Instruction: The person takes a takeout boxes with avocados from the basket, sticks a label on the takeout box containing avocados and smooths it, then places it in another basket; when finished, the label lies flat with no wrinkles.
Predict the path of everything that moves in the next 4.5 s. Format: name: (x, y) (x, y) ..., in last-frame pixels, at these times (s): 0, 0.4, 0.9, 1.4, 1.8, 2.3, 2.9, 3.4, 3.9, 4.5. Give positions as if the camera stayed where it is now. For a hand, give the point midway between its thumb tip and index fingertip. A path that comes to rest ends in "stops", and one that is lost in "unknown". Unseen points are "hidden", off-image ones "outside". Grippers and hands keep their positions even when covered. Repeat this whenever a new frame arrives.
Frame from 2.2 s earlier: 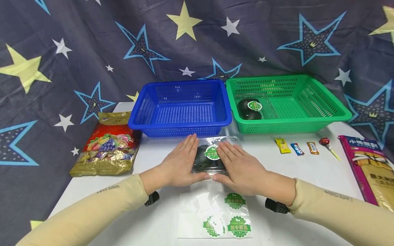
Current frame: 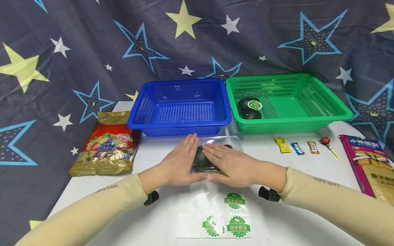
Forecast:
right hand: (211, 165) (210, 172) (218, 165) (223, 158) (214, 163) (208, 172) (209, 160) (225, 164) (215, 171) (212, 169)

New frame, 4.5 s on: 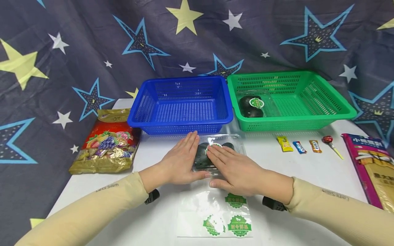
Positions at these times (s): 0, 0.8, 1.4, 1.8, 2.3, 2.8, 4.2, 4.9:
right hand: (214, 168) (226, 169) (206, 163) (207, 167) (222, 166) (223, 166) (222, 173) (208, 165)

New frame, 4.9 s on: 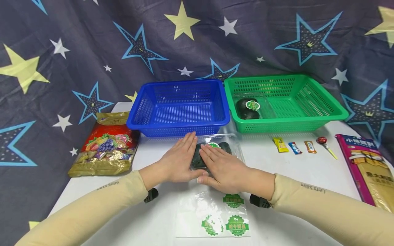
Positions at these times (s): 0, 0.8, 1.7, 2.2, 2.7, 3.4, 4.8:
right hand: (205, 165) (218, 159) (209, 163) (225, 153) (231, 148) (233, 152) (239, 150)

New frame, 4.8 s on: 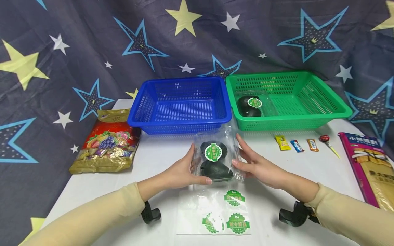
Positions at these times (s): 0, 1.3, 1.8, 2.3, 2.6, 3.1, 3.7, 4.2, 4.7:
clear takeout box of avocados with green label: (216, 158) (257, 158) (310, 104) (302, 93) (297, 100) (296, 102) (295, 103) (294, 103) hidden
left hand: (207, 161) (243, 121) (242, 122) unknown
right hand: (241, 148) (285, 146) (344, 88) (323, 74) (318, 83) unknown

